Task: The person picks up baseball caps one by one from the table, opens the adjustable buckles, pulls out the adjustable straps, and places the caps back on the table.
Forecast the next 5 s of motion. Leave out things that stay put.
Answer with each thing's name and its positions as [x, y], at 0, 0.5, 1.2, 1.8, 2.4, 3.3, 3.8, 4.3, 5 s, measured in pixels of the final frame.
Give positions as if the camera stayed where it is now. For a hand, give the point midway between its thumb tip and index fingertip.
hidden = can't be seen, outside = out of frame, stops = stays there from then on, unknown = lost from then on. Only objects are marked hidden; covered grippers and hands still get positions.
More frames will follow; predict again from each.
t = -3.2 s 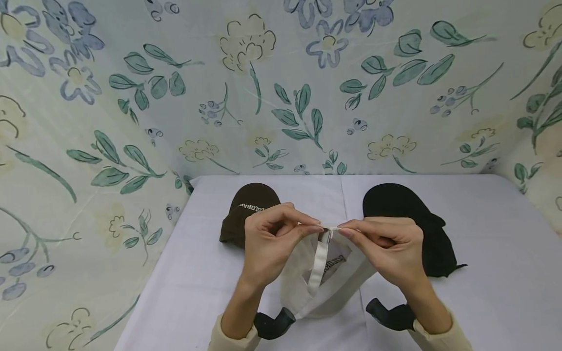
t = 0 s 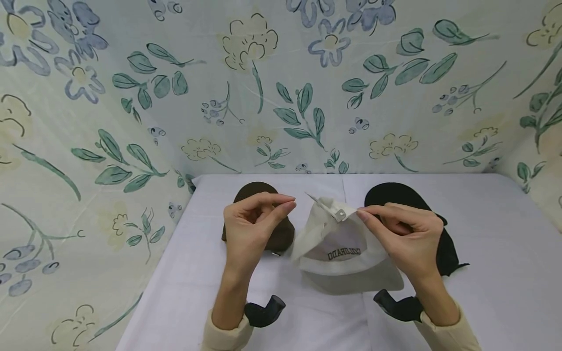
white baseball cap: [343, 250] [350, 250] [354, 249] [354, 249] [350, 247] [336, 240] [335, 244] [338, 244] [344, 250]
left hand: [296, 205] [314, 208] [342, 215] [345, 214] [338, 209] [332, 211] [333, 215] unknown
right hand: [368, 214] [376, 206] [379, 203] [377, 204] [372, 210] [366, 215] [361, 220] [365, 222] [365, 224]

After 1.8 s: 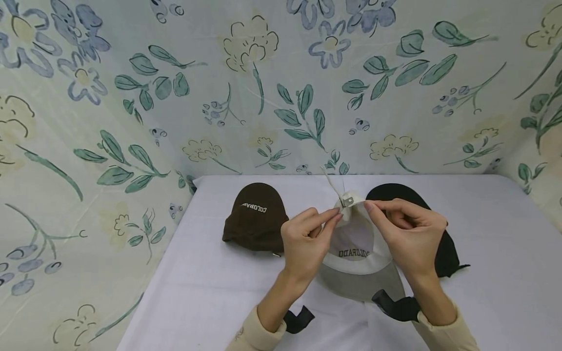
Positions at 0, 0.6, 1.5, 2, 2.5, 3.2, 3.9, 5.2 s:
white baseball cap: [354, 250] [350, 247] [336, 240] [335, 244] [338, 244] [344, 250] [348, 254] [357, 242]
left hand: [345, 215] [338, 210] [332, 211] [333, 215] unknown
right hand: [377, 205] [372, 210] [366, 215] [361, 220] [365, 222] [365, 224] [367, 227] [394, 205]

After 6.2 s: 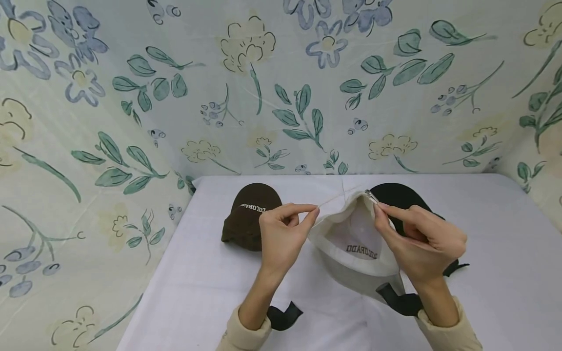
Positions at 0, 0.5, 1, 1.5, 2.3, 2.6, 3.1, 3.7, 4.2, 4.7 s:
white baseball cap: [357, 244] [361, 243] [362, 244] [358, 245] [345, 247] [342, 250] [343, 257] [350, 262] [351, 269] [350, 269]
left hand: [323, 210] [336, 224] [343, 240] [331, 225] [324, 215] [323, 213] [324, 216] [330, 223] [331, 229] [333, 228]
right hand: [390, 205] [397, 199] [398, 198] [389, 210] [382, 261] [388, 275] [395, 296] [398, 308] [393, 312] [374, 279]

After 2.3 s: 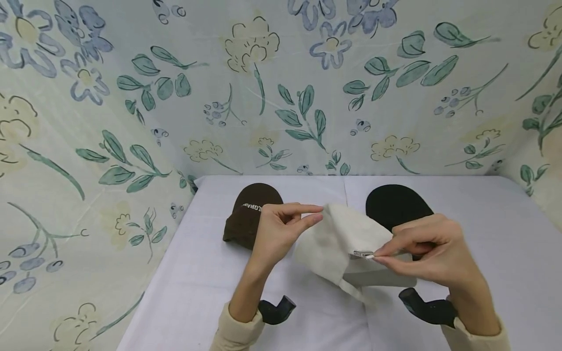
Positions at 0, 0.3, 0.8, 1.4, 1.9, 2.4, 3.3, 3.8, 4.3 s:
white baseball cap: [348, 248] [345, 250] [346, 258] [352, 263] [353, 269] [352, 269] [354, 271] [361, 271] [363, 275]
left hand: [327, 215] [326, 214] [327, 216] [333, 223] [333, 230] [336, 229] [336, 234] [334, 229] [341, 242]
right hand: [385, 261] [391, 276] [398, 297] [401, 309] [396, 313] [377, 280] [353, 239] [361, 243] [367, 251]

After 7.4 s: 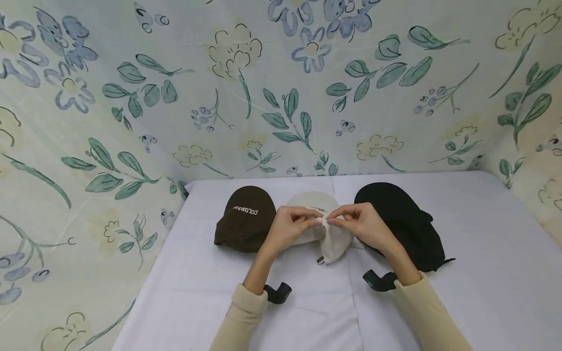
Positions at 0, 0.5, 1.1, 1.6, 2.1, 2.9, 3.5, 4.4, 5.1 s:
black baseball cap: [400, 226] [400, 226] [400, 226] [400, 226] [400, 226] [402, 228] [404, 232] [422, 246] [397, 245]
left hand: [327, 220] [331, 219] [372, 218] [403, 221] [406, 219] [405, 221] [409, 218] [418, 209] [388, 208]
right hand: [334, 222] [356, 217] [404, 210] [430, 216] [433, 218] [434, 222] [437, 218] [460, 210] [433, 209]

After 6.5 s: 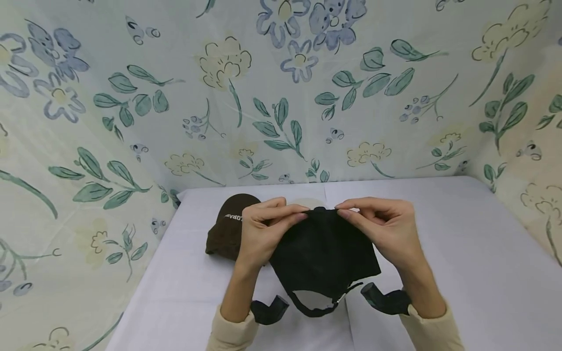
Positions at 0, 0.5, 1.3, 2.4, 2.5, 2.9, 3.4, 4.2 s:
black baseball cap: [322, 255] [311, 250] [292, 235] [288, 233] [288, 233] [288, 231] [288, 230] [286, 235]
left hand: [309, 215] [294, 208] [267, 194] [258, 192] [258, 192] [258, 192] [258, 191] [267, 204]
right hand: [347, 212] [337, 221] [332, 265] [340, 257] [338, 257] [333, 255] [336, 257] [355, 249]

